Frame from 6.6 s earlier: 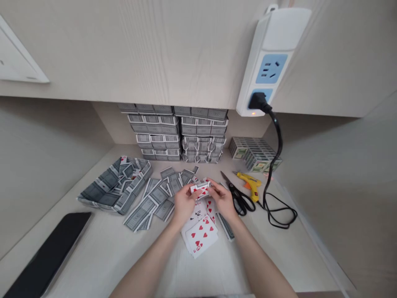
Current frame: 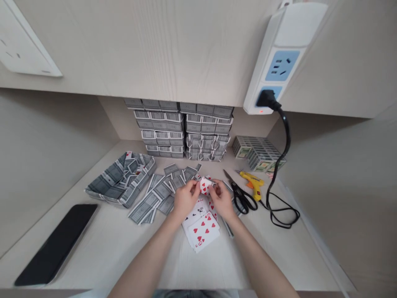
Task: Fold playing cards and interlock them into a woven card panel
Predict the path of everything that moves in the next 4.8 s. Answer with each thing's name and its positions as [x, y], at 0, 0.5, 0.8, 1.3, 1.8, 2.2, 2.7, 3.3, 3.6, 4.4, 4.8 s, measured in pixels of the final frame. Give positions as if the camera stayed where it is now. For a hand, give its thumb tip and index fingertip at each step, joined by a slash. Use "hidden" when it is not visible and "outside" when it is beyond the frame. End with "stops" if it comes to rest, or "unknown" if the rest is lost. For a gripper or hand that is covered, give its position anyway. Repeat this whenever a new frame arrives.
folded grey-backed card unit: [205, 185] [204, 192] [205, 192] [214, 185] [210, 189] [208, 187] [207, 190] [208, 191] [212, 185] [205, 185] [205, 186]
folded hearts playing card: hidden hidden hidden [199, 179] [203, 194] [201, 192] [203, 191] [203, 192] [206, 184] hidden hidden
left hand: [200, 186]/[200, 185] [199, 185]/[202, 182] [200, 187]/[207, 183] [193, 182]/[192, 178] [209, 200]/[207, 197] [204, 197]/[205, 194] [202, 199]/[208, 181] [208, 199]/[211, 182] [217, 200]/[209, 177] [204, 195]/[203, 178] [201, 196]/[204, 180]
right hand: [210, 188]/[210, 182] [207, 192]/[206, 188] [207, 192]/[204, 188] [218, 182]/[215, 185] [213, 186]/[211, 182] [210, 187]/[208, 182] [208, 189]/[207, 183] [208, 191]/[206, 187] [209, 192]/[213, 181] [213, 185]/[210, 180] [210, 188]/[210, 186]

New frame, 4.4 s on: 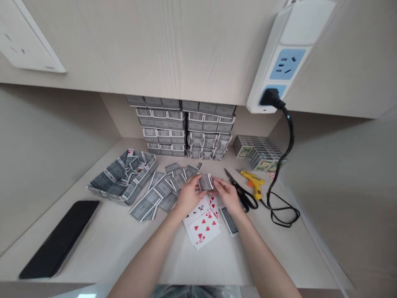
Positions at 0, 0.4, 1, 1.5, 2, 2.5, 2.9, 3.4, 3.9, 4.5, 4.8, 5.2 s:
folded grey-backed card unit: [206, 183] [205, 184] [207, 185] [206, 187] [207, 186] [176, 174] [182, 177] [191, 173] [191, 184] [192, 189] [191, 189] [191, 196]
flat red hearts playing card: [204, 228] [204, 228] [204, 228] [204, 228] [204, 228] [204, 228] [203, 227] [201, 212] [206, 197] [211, 186] [210, 186] [208, 196]
left hand: [204, 192]/[204, 176] [202, 193]/[204, 178] [202, 194]/[206, 179] [204, 194]/[207, 180] [207, 196]/[208, 179] [176, 181]/[174, 169] [185, 185]/[179, 171] [194, 179]/[188, 162] [194, 193]/[193, 178] [193, 197]/[195, 181] [193, 196]/[195, 181] [198, 205]/[199, 186]
right hand: [214, 183]/[211, 178] [211, 186]/[211, 184] [213, 184]/[210, 187] [207, 191]/[208, 191] [212, 184]/[209, 181] [213, 185]/[211, 184] [208, 246]/[190, 211] [200, 205]/[204, 195] [207, 190]/[208, 190] [213, 185]/[215, 182] [210, 188]/[212, 187] [207, 195]/[208, 193]

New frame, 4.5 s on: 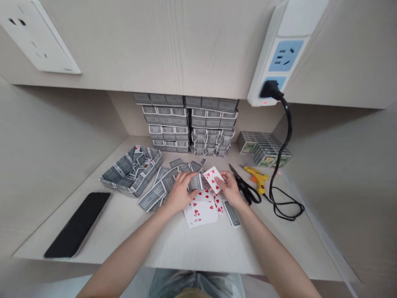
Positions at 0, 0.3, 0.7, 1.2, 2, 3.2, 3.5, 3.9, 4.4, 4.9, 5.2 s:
folded grey-backed card unit: [195, 183] [195, 183] [195, 190] [196, 192] [197, 193] [202, 179] [213, 166] [198, 182] [197, 187] [197, 188] [185, 177]
flat red hearts playing card: [214, 180] [213, 180] [211, 189] [213, 192] [213, 194] [215, 185] [221, 175] [211, 186] [210, 189] [209, 187] [199, 174]
grey-backed folded card square: hidden hidden hidden hidden [187, 174] [187, 174] [185, 174] [191, 189] [200, 186] [208, 183] [212, 181]
left hand: [197, 190]/[198, 175] [197, 190]/[198, 175] [201, 198]/[202, 180] [200, 200]/[205, 183] [198, 201]/[207, 185] [189, 187]/[189, 171] [175, 188]/[178, 169] [197, 193]/[196, 171] [202, 197]/[199, 176] [203, 198]/[202, 177] [193, 185]/[188, 166]
right hand: [216, 178]/[218, 177] [213, 182]/[215, 181] [210, 189]/[211, 187] [212, 192]/[215, 192] [213, 194]/[214, 194] [211, 186]/[215, 185] [219, 178]/[223, 181] [212, 187]/[207, 184] [209, 192]/[204, 184] [212, 189]/[209, 180] [217, 184]/[218, 174]

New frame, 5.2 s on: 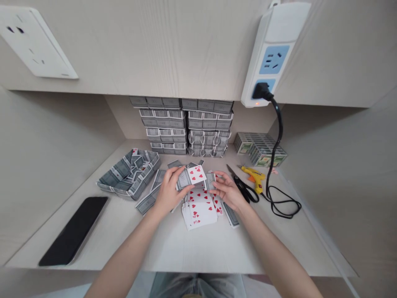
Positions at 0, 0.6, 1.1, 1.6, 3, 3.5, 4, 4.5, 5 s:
folded grey-backed card unit: [183, 179] [190, 185] [194, 187] [196, 189] [196, 192] [188, 184] [184, 181] [181, 178] [184, 181]
flat red hearts playing card: [197, 175] [203, 183] [203, 187] [204, 188] [203, 190] [194, 181] [190, 178] hidden hidden
grey-backed folded card square: [210, 181] [213, 182] [212, 187] [213, 187] [210, 189] [202, 179] [197, 175] [194, 172] [197, 175]
five of hearts playing card: [203, 211] [203, 211] [203, 211] [203, 211] [203, 211] [203, 211] [202, 200] [215, 174] [216, 174]
left hand: [191, 186]/[186, 167] [196, 194]/[192, 173] [200, 197]/[195, 176] [203, 197]/[199, 178] [203, 199]/[202, 182] [196, 190]/[191, 176] [192, 186]/[187, 173] [189, 183]/[183, 171] [191, 186]/[187, 173]
right hand: [215, 184]/[216, 174] [216, 182]/[218, 175] [212, 185]/[213, 177] [211, 186]/[210, 178] [207, 189]/[209, 181] [211, 183]/[207, 181] [204, 202]/[204, 188] [216, 183]/[222, 171] [217, 181]/[223, 169]

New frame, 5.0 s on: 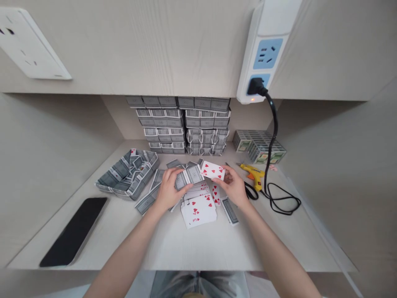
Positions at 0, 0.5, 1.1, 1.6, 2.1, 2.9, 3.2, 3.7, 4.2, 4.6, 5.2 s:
folded grey-backed card unit: [182, 180] [183, 181] [183, 182] [185, 185] [185, 186] [187, 188] [186, 188] [188, 188] [188, 187] [197, 165] [194, 187]
grey-backed folded card square: [195, 174] [195, 176] [197, 179] [200, 182] [199, 183] [201, 186] [201, 185] [201, 186] [201, 186] [212, 172] [203, 187]
five of hearts playing card: [213, 171] [212, 174] [213, 176] [216, 180] [215, 180] [216, 183] [215, 183] [213, 184] [213, 184] [223, 176] [212, 187]
grey-backed folded card square: hidden hidden hidden hidden hidden hidden hidden [179, 170] [179, 170] [181, 176] [180, 187]
left hand: [190, 185]/[185, 172] [191, 187]/[187, 172] [191, 189]/[188, 173] [194, 193]/[191, 177] [194, 193]/[192, 177] [196, 196]/[195, 179] [196, 196]/[194, 179] [196, 196]/[195, 180] [197, 198]/[195, 178] [188, 185]/[179, 166] [201, 196]/[199, 184]
right hand: [215, 179]/[221, 167] [215, 183]/[219, 169] [221, 177]/[220, 169] [221, 179]/[220, 173] [219, 179]/[219, 173] [216, 183]/[219, 182] [216, 182]/[218, 181] [211, 182]/[213, 183] [207, 186]/[211, 183] [220, 175]/[221, 175] [209, 185]/[206, 184]

